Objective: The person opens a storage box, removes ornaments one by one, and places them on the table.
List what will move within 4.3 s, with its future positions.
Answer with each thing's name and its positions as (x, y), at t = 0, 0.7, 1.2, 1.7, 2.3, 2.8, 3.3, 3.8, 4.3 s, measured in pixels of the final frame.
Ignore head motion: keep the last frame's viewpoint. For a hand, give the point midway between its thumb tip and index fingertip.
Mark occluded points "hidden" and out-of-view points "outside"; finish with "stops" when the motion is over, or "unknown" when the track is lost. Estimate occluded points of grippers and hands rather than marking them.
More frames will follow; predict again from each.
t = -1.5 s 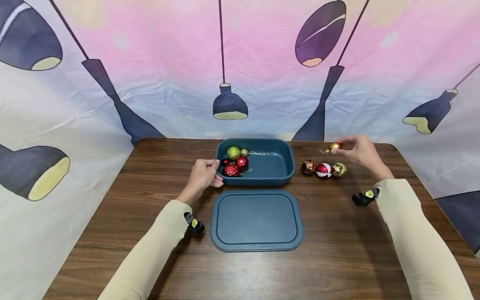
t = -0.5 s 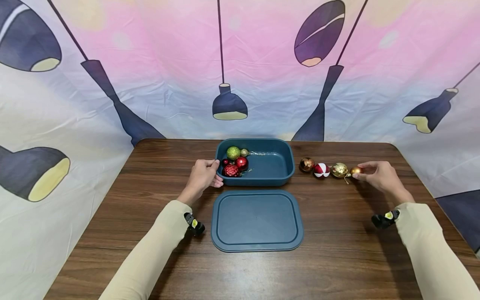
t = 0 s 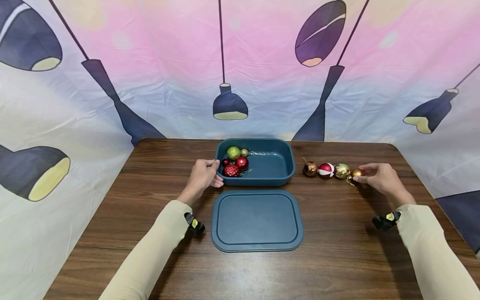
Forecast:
shiny red ball ornament: (242, 163) (242, 163) (242, 163) (242, 163) (242, 163) (242, 162) (243, 160) (249, 152) (268, 141)
right hand: (351, 173) (339, 150) (304, 144) (269, 148) (242, 158) (234, 161) (234, 161) (243, 151) (264, 141)

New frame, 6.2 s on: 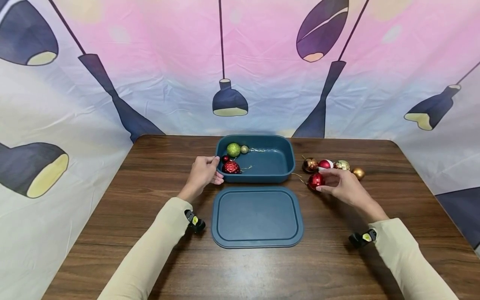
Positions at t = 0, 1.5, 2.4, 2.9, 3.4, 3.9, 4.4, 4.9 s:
large textured red ball ornament: (232, 167) (232, 167) (230, 167) (229, 166) (237, 160) (254, 146) (284, 144) (314, 152)
right hand: (314, 180) (243, 158) (225, 168) (223, 168) (230, 161) (249, 145) (279, 142) (312, 150)

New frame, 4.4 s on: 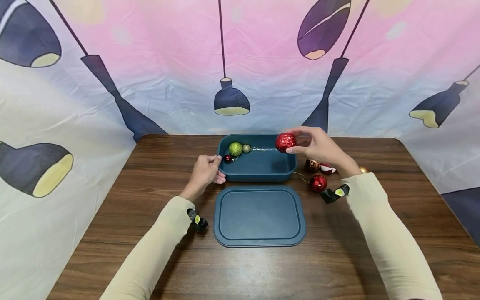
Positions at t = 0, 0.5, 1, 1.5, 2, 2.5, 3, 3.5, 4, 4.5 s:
large textured red ball ornament: (286, 142) (316, 151) (335, 167) (337, 179) (338, 181) (342, 177) stops
right hand: (281, 141) (314, 149) (332, 166) (335, 177) (336, 179) (336, 161) (302, 140) (265, 141) (245, 148) (239, 148)

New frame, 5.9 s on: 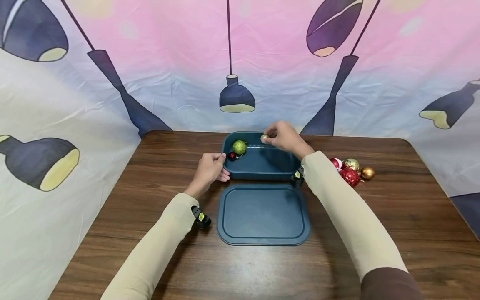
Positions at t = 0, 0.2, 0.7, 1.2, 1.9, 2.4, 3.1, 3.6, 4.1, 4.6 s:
small pale gold glitter ornament: (264, 138) (271, 136) (292, 137) (322, 143) (360, 169) (367, 185) (364, 187) stops
right hand: (257, 138) (263, 136) (285, 136) (315, 144) (354, 168) (363, 183) (363, 180) (345, 151) (295, 144) (258, 144)

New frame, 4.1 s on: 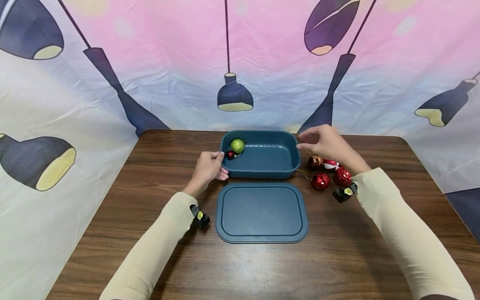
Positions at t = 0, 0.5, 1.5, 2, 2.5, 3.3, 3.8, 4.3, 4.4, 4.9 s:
green glitter ball ornament: (238, 145) (238, 145) (237, 145) (237, 145) (241, 143) (248, 133) (271, 123) (307, 135) (314, 141) (336, 167)
right hand: (293, 142) (257, 143) (232, 144) (231, 144) (235, 141) (242, 134) (266, 124) (304, 136) (311, 141) (334, 167)

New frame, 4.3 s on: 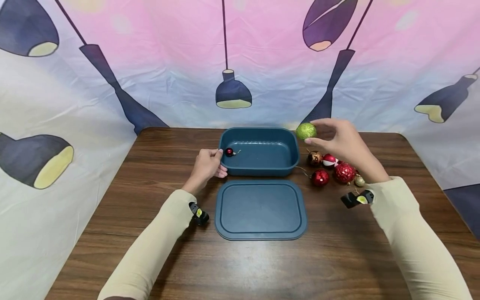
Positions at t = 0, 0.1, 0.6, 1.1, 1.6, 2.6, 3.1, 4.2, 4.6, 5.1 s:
green glitter ball ornament: (306, 132) (312, 137) (335, 164) (341, 182) (339, 190) stops
right hand: (302, 133) (309, 138) (333, 164) (339, 183) (336, 190) (333, 166) (292, 138) (227, 150) (224, 151) (221, 151)

